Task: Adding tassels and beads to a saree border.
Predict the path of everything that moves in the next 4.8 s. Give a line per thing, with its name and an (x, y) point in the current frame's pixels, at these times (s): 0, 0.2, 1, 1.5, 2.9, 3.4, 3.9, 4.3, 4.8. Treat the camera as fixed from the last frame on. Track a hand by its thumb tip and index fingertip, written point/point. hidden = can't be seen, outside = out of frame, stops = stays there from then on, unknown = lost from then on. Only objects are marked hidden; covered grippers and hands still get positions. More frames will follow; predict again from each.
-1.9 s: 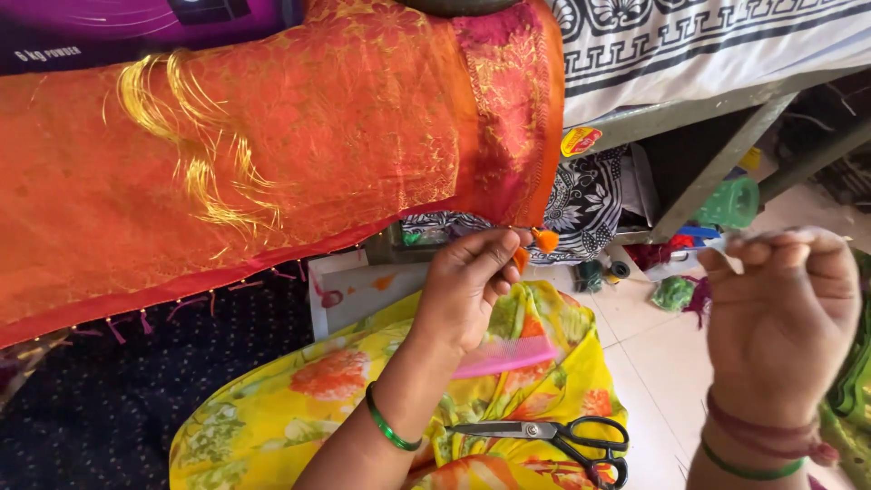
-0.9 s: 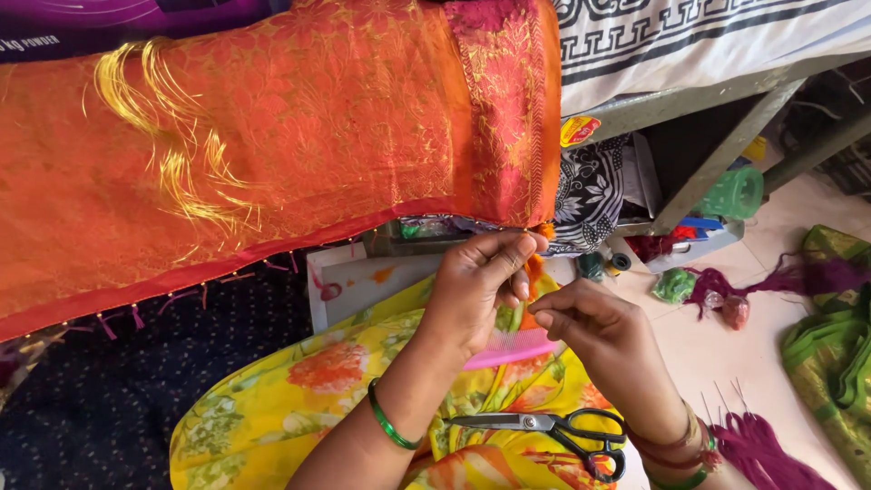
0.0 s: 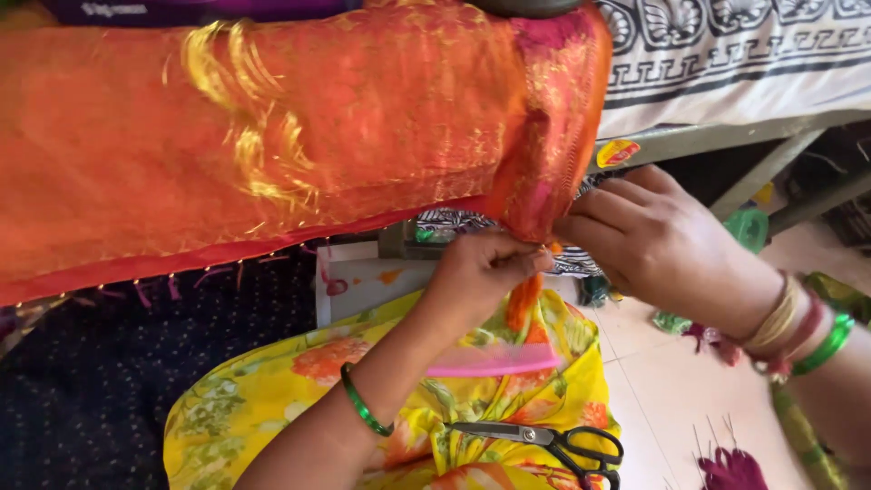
orange thread tassel: (528, 289) (522, 260) (512, 254) (532, 246) (479, 268) (535, 260) (545, 280) (546, 265) (540, 284)
thin gold thread: (554, 242) (549, 240) (531, 232) (536, 270) hidden (560, 247) (554, 246) stops
left hand: (546, 262)/(546, 262) (521, 254)/(527, 259) (527, 251)/(526, 244) (522, 255)/(524, 246) (513, 260)/(512, 252) (552, 260)/(549, 253) (546, 257)/(533, 254) (542, 253)/(526, 251) (539, 251)/(524, 251)
right hand: (591, 248)/(559, 224) (539, 252)/(503, 234) (535, 231)/(516, 206) (575, 285)/(552, 265) (522, 248)/(501, 235) (574, 241)/(572, 232) (566, 251)/(559, 252) stops

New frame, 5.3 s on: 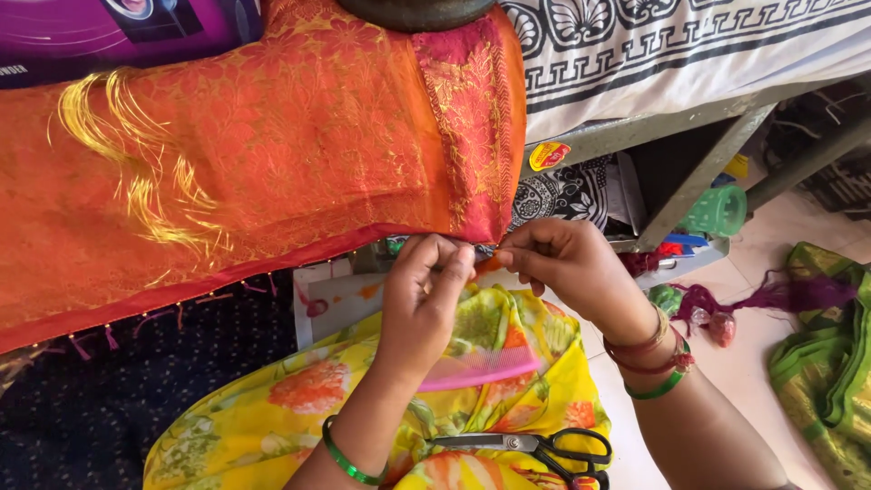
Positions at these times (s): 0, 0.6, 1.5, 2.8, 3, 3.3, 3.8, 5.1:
orange thread tassel: (487, 265) (483, 272) (491, 267) (502, 278) (502, 269) (503, 283) (484, 273) (499, 308)
thin gold thread: (487, 250) (491, 255) (507, 278) (512, 268) (508, 276) (509, 266) (493, 251) (485, 259)
left hand: (467, 253)/(463, 272) (468, 261)/(465, 250) (496, 279)/(496, 268) (505, 293)/(506, 286) (518, 298)/(513, 285) (471, 268)/(500, 232) (478, 261)/(465, 259) (480, 270)/(481, 270)
right hand: (504, 258)/(501, 261) (501, 263)/(501, 262) (531, 285)/(519, 277) (527, 243)/(531, 234) (519, 277)/(519, 273) (516, 275)/(514, 267) (526, 267)/(506, 252) (503, 273)/(490, 254)

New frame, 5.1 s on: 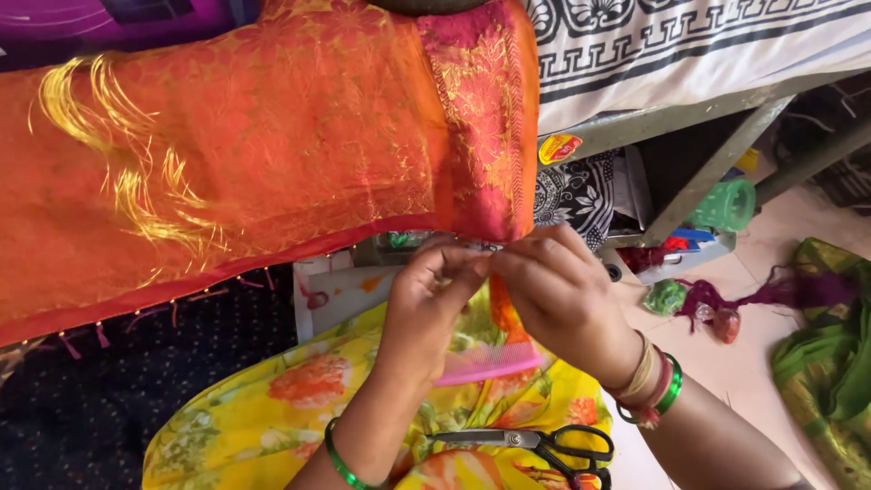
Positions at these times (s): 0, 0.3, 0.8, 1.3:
orange thread tassel: (504, 305) (491, 283) (503, 305) (492, 289)
thin gold thread: (490, 255) (499, 259) (514, 265) (500, 270)
left hand: (485, 265)/(486, 265) (495, 273)/(485, 262) (505, 276)/(499, 267) (469, 258)/(464, 266)
right hand: (508, 269)/(496, 250) (510, 269)/(500, 248) (538, 269)/(533, 261) (530, 275)/(538, 275)

